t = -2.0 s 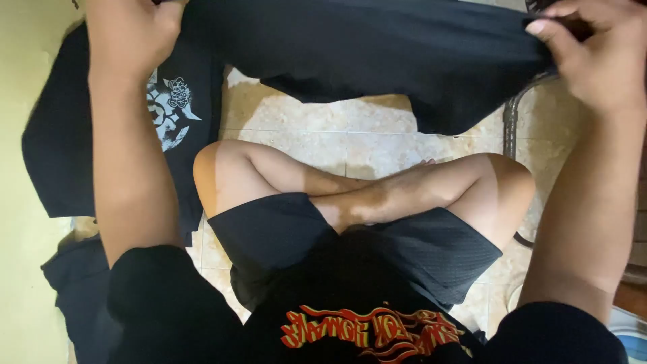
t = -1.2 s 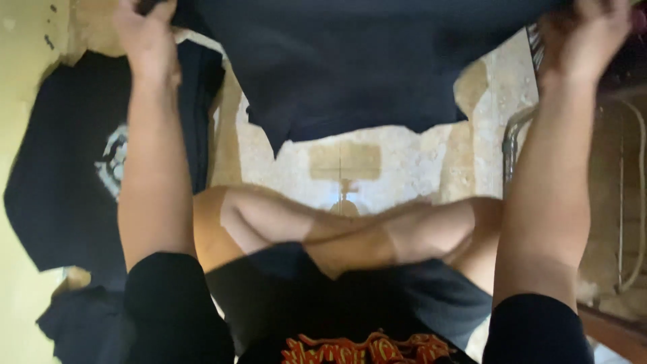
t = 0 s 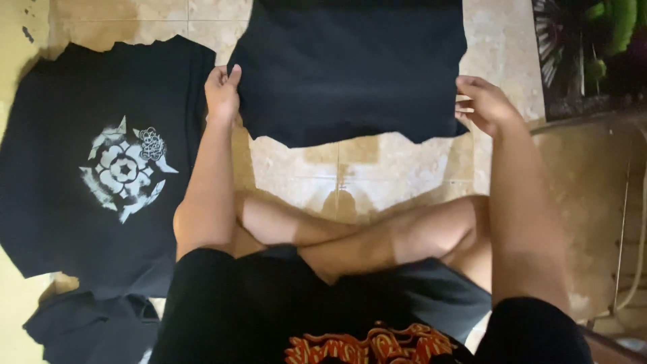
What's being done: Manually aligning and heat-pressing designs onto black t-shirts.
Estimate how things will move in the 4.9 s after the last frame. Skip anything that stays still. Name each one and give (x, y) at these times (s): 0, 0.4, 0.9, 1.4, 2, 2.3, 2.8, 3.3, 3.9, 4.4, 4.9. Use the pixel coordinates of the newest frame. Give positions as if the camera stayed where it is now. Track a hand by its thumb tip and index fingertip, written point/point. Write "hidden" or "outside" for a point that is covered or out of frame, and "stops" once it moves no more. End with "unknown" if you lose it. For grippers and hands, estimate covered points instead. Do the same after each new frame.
plain black t-shirt fabric panel: (352, 56) (352, 55) (357, 57) (364, 61) (363, 47) stops
left hand: (239, 68)/(235, 74) (231, 91)/(222, 84) (239, 95)/(235, 91) (231, 95)/(227, 88) (250, 86)/(240, 73) (341, 40)/(333, 6) (344, 41)/(333, 8) (347, 42)/(335, 8) (344, 47)/(326, 3) (343, 47)/(319, 7) (346, 43)/(325, 5)
right hand: (458, 78)/(454, 81) (454, 85)/(454, 86) (443, 94)/(436, 94) (482, 91)/(488, 104) (467, 84)/(484, 70) (359, 54)/(377, 14) (409, 22)/outside unknown

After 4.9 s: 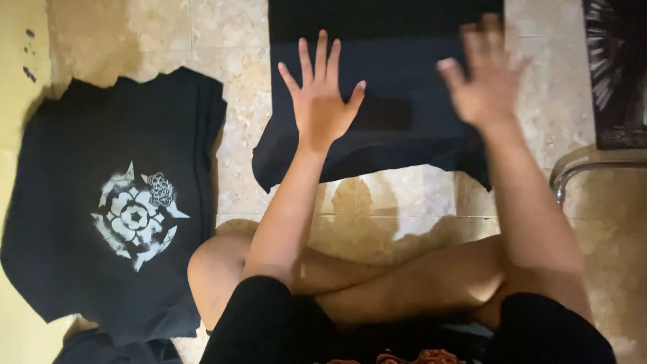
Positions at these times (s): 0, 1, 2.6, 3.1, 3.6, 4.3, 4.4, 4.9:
right hand: (444, 60)/(470, 29) (433, 4)/outside (410, 97)/(428, 58) (409, 96)/(428, 55) (402, 71)/(419, 37) (463, 9)/outside (465, 7)/outside (490, 47)/(516, 24)

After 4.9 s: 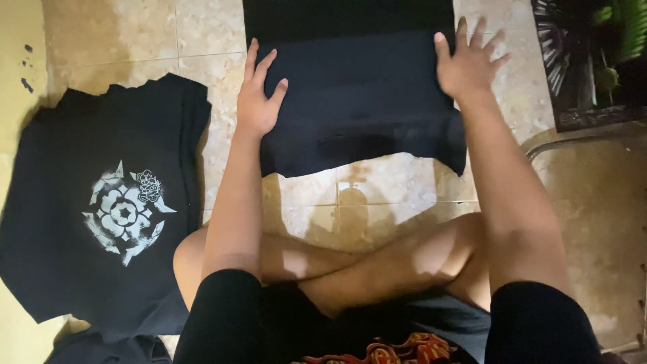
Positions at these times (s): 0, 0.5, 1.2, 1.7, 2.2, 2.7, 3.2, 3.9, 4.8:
left hand: (285, 80)/(276, 51) (315, 82)/(304, 40) (277, 75)/(257, 49) (328, 39)/(320, 19) (300, 5)/outside (315, 92)/(302, 58) (315, 94)/(302, 57) (317, 94)/(302, 60) (323, 99)/(319, 68)
right hand: (440, 36)/(463, 17) (427, 72)/(450, 42) (431, 67)/(449, 40) (434, 67)/(452, 41) (435, 64)/(447, 40) (328, 105)/(331, 70) (343, 91)/(340, 50) (352, 82)/(359, 51) (326, 108)/(320, 81)

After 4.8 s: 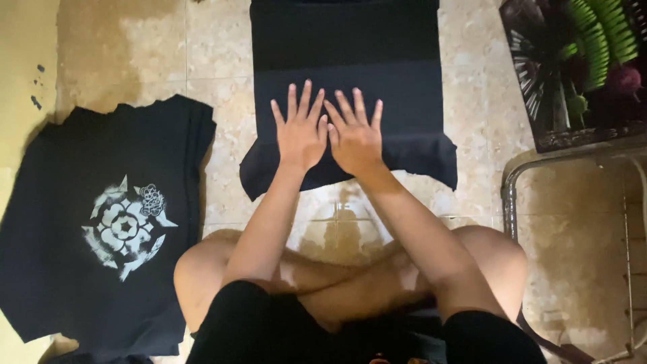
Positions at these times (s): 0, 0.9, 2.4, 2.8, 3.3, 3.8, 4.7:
orange heat press lid with cloth-wrapped handle: hidden hidden (350, 90) (345, 78) (349, 62) (355, 114) (357, 132)
left hand: (327, 118)/(324, 90) (278, 139)/(261, 121) unknown
right hand: (330, 125)/(324, 101) (408, 122)/(423, 101) (362, 142)/(380, 156) (348, 135)/(363, 163) (348, 138)/(357, 153) (365, 134)/(354, 128) (387, 172)/(393, 179)

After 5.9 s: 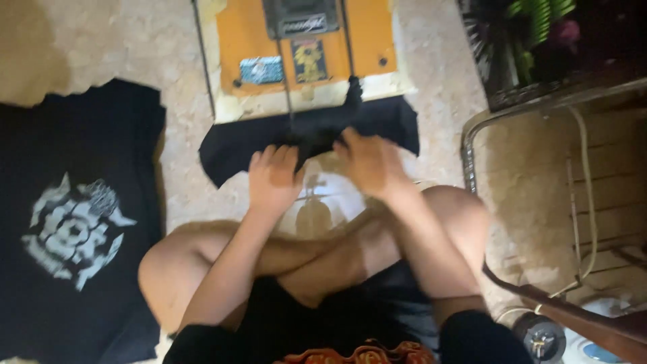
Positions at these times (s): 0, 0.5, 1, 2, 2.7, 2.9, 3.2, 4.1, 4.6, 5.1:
orange heat press lid with cloth-wrapped handle: (305, 40) (310, 40) (304, 28) (311, 93) (305, 69) (304, 40) (307, 22) (302, 34) (285, 43) (303, 54)
left hand: (306, 161)/(297, 153) (308, 146)/(316, 149) (314, 148)/(297, 157) (321, 147)/(318, 144) (329, 145)/(321, 154) (330, 128)/(321, 137) (322, 121)/(324, 124) (317, 151)/(317, 162) (310, 177)/(306, 172) (303, 170)/(300, 169)
right hand: (336, 148)/(347, 143) (328, 138)/(336, 140) (336, 146)/(357, 151) (354, 158)/(359, 156) (368, 145)/(361, 144) (372, 137)/(370, 126) (351, 145)/(366, 160) (323, 164)/(325, 124) (278, 177)/(266, 160) (307, 150)/(296, 112)

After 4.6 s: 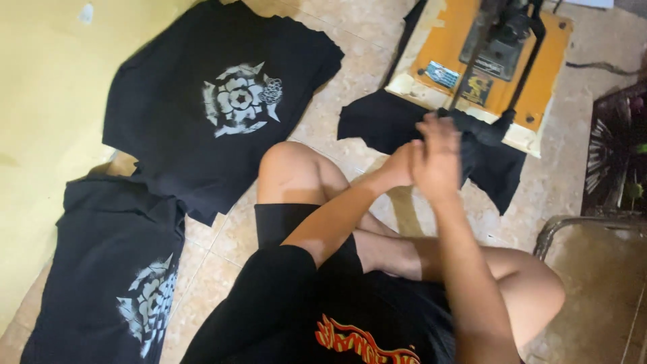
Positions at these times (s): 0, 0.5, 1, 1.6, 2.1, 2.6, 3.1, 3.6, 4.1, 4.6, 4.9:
orange heat press lid with cloth-wrapped handle: (487, 61) (486, 77) (510, 92) (506, 81) (495, 74) (506, 70) (509, 72) (482, 73) (491, 60) stops
left hand: (430, 161)/(426, 158) (422, 157)/(415, 158) (459, 128)/(458, 121) (449, 141)/(481, 127) (432, 151)/(420, 137) (428, 146)/(418, 141) (496, 117)/(491, 113) (479, 109)/(479, 110) (477, 116)/(477, 111) stops
right hand: (418, 141)/(420, 124) (438, 143)/(452, 111) (445, 144)/(470, 118) (473, 150)/(474, 155) (474, 136)/(467, 151) (524, 129)/(516, 128) (456, 123)/(456, 123) (448, 120)/(448, 120) stops

